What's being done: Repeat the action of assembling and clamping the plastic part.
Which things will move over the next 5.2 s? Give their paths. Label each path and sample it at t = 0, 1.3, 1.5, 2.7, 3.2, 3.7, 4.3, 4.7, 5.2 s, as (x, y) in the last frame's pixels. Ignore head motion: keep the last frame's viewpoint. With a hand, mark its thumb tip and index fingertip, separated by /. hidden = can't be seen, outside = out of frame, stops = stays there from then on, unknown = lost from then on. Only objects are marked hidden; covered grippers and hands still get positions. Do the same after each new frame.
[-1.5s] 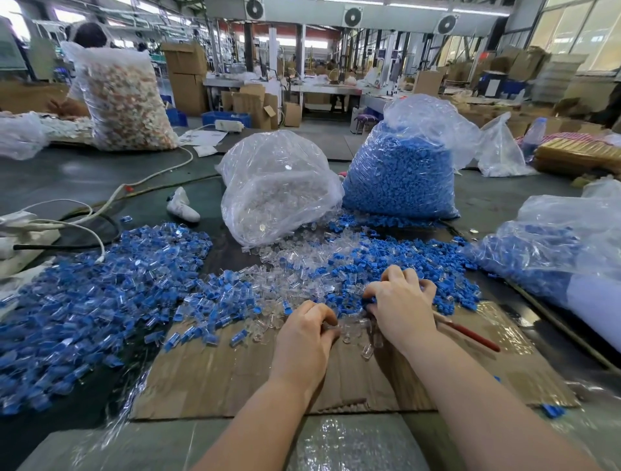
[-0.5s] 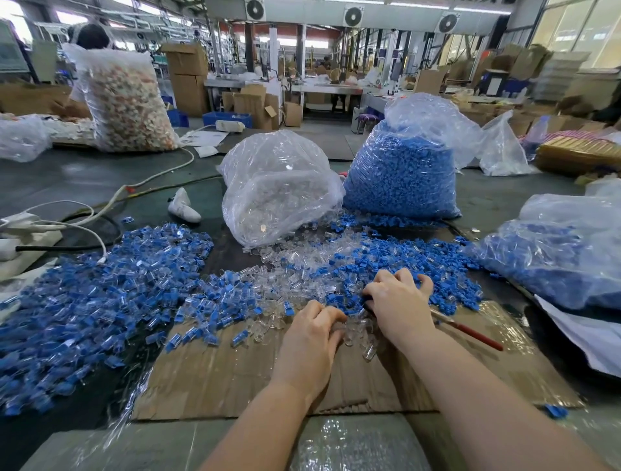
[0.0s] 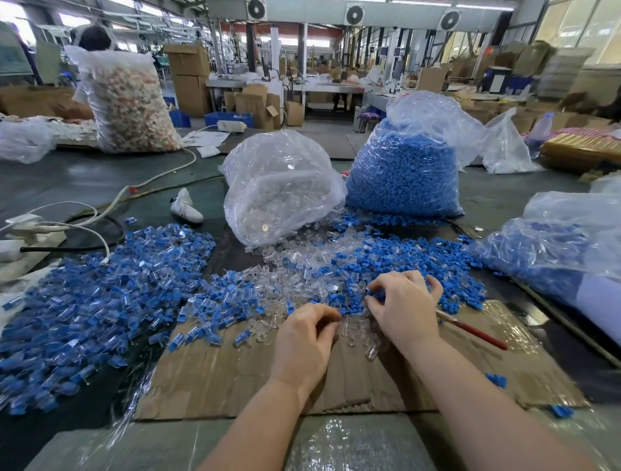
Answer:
pliers with red and yellow handles: (450, 320) (450, 320) (450, 320) (419, 318) (398, 323) (382, 340) (392, 335) (406, 346) (421, 317)
small blue and clear plastic part: hidden (341, 323) (343, 324) (342, 322) (335, 310) (330, 298) (331, 292) (333, 294) hidden
left hand: (338, 319)/(343, 312) (336, 324)/(343, 319) (333, 319)/(342, 315) (340, 322)/(342, 318) (332, 311)/(333, 306) (326, 297)/(330, 296) (324, 293)/(326, 289) (326, 296)/(329, 291) (261, 277)/(267, 272)
right hand: (364, 288)/(368, 286) (343, 328)/(345, 326) (341, 331)/(340, 319) (410, 322)/(440, 298) (380, 326)/(387, 319) (370, 349)/(376, 353) (377, 346)/(365, 340) (375, 338)/(379, 346) (403, 320)/(407, 299)

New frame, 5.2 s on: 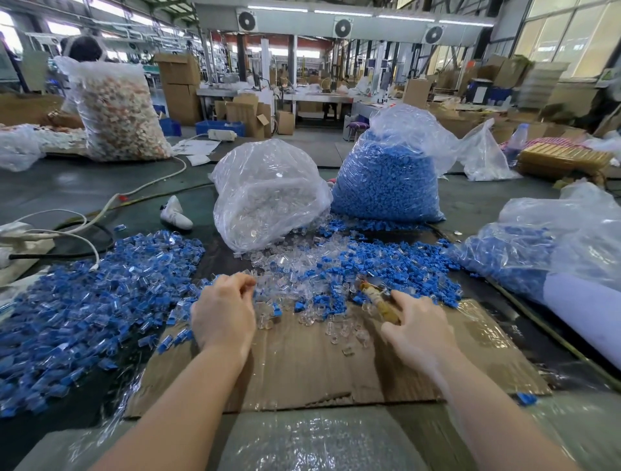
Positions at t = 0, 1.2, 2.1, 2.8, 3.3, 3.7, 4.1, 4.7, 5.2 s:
pliers with red and yellow handles: (384, 308) (407, 319) stops
left hand: (249, 280)/(254, 276) (322, 317)/(325, 306) (319, 318)/(319, 310) (323, 317)/(324, 311) (312, 321)/(317, 300) (313, 320)/(322, 312) (320, 316)/(322, 313) (317, 321)/(319, 299) (319, 320)/(326, 315)
right hand: (383, 318)/(387, 299) (355, 297)/(345, 291) (345, 300)/(345, 296) (350, 323)/(348, 317) (351, 326)/(347, 319) (349, 326)/(343, 320) (346, 324)/(342, 321) (347, 320)/(343, 318) (343, 316)/(343, 321)

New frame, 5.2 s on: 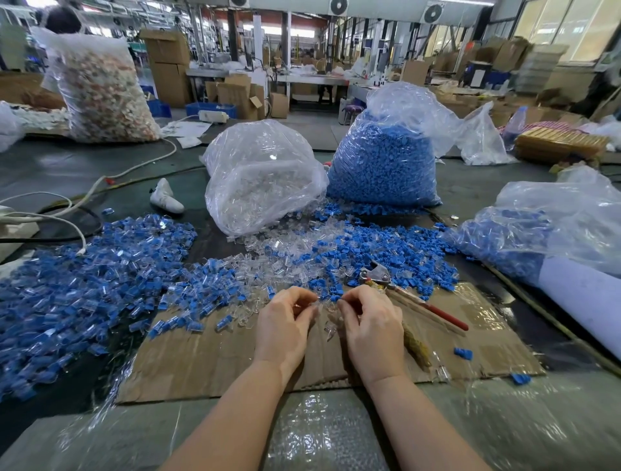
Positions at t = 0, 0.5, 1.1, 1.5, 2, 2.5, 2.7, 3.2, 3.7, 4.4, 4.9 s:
pliers with red and yellow handles: (407, 299) (407, 299) (407, 299) (407, 299) (388, 296) (361, 281) (357, 289) (351, 294) (350, 291) (402, 295) (416, 292)
small blue and clear plastic part: (319, 302) (326, 303) (325, 304) (326, 301) (322, 296) (316, 276) (314, 273) (311, 274) (309, 272) hidden hidden
left hand: (316, 304)/(322, 298) (322, 306)/(323, 301) (318, 302)/(326, 299) (323, 305)/(323, 299) (320, 297)/(319, 291) (314, 276)/(312, 272) (313, 276)/(310, 271) (306, 278)/(306, 273) (304, 277)/(304, 272) (286, 285)/(287, 271) (326, 305)/(329, 294)
right hand: (340, 300)/(340, 304) (331, 310)/(335, 314) (329, 310)/(326, 298) (332, 305)/(331, 296) (384, 306)/(410, 280) (361, 304)/(359, 296) (364, 317)/(360, 314) (361, 323)/(347, 317) (351, 324)/(336, 313) (390, 306)/(414, 277) (362, 284)/(356, 273)

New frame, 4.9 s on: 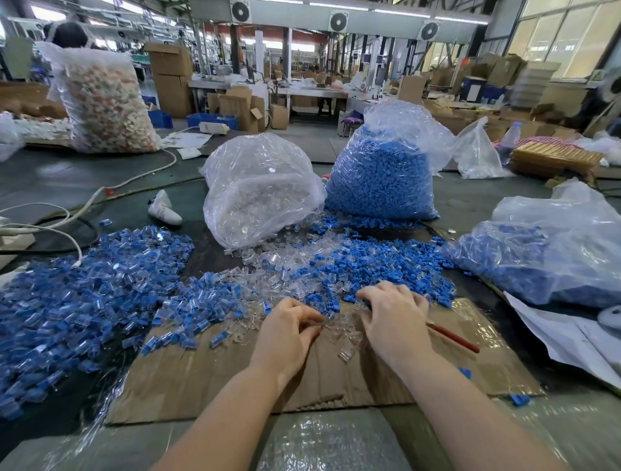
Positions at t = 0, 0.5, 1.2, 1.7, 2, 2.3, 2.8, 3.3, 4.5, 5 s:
pliers with red and yellow handles: (437, 328) (437, 328) (437, 328) (437, 328) (437, 328) (437, 328) (437, 328) (437, 328) (437, 328) (388, 317)
left hand: (322, 321)/(325, 310) (319, 320)/(320, 313) (316, 319)/(319, 312) (317, 319)/(321, 315) (317, 319)/(321, 314) (317, 319)/(321, 314) (309, 312)/(313, 312) (318, 323)/(319, 319) (316, 320)/(320, 316) (313, 319)/(318, 315)
right hand: (359, 299)/(353, 288) (338, 296)/(333, 292) (344, 292)/(333, 289) (339, 287)/(330, 290) (345, 282)/(334, 274) (341, 285)/(332, 283) (326, 311)/(324, 310) (323, 327)/(322, 328) (339, 313)/(345, 296) (393, 320)/(413, 308)

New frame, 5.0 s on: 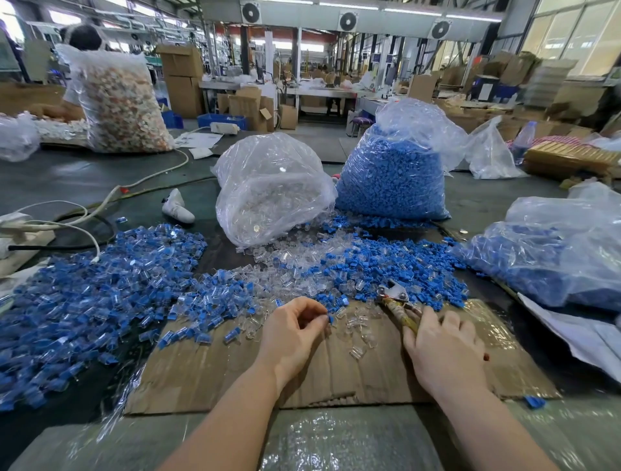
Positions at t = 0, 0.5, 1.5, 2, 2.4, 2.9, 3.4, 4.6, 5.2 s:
pliers with red and yellow handles: (402, 315) (366, 317) (356, 318) (353, 316) (359, 308) (410, 313) (407, 310) (422, 319) (422, 319)
small blue and clear plastic part: (330, 318) (325, 292) (319, 292) (310, 285) (292, 286) hidden hidden hidden hidden
left hand: (325, 317)/(330, 312) (321, 294)/(322, 289) (314, 296)/(315, 293) (304, 288)/(306, 284) (285, 281)/(289, 279) (240, 287)/(245, 270) (369, 348)/(374, 330) (334, 317)/(337, 310) (327, 318)/(332, 311)
right hand: (405, 320)/(425, 308) (367, 350)/(360, 343) (370, 350)/(353, 336) (354, 354)/(335, 328) (361, 340)/(342, 297) (401, 322)/(419, 288) (395, 317)/(413, 294) (348, 287)/(348, 283) (339, 316)/(340, 313)

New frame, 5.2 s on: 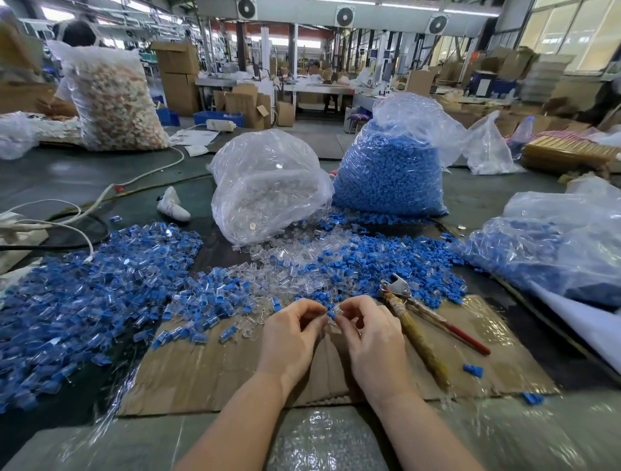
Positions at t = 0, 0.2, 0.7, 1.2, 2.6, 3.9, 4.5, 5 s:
pliers with red and yellow handles: (419, 320) (419, 320) (419, 320) (419, 320) (419, 320) (419, 320) (419, 320) (397, 298)
right hand: (337, 314)/(337, 310) (332, 314)/(334, 316) (350, 311)/(348, 309) (356, 291)/(347, 288) (358, 282)/(346, 273) (330, 330)/(333, 329) (331, 326)/(330, 315) (377, 303)/(393, 283)

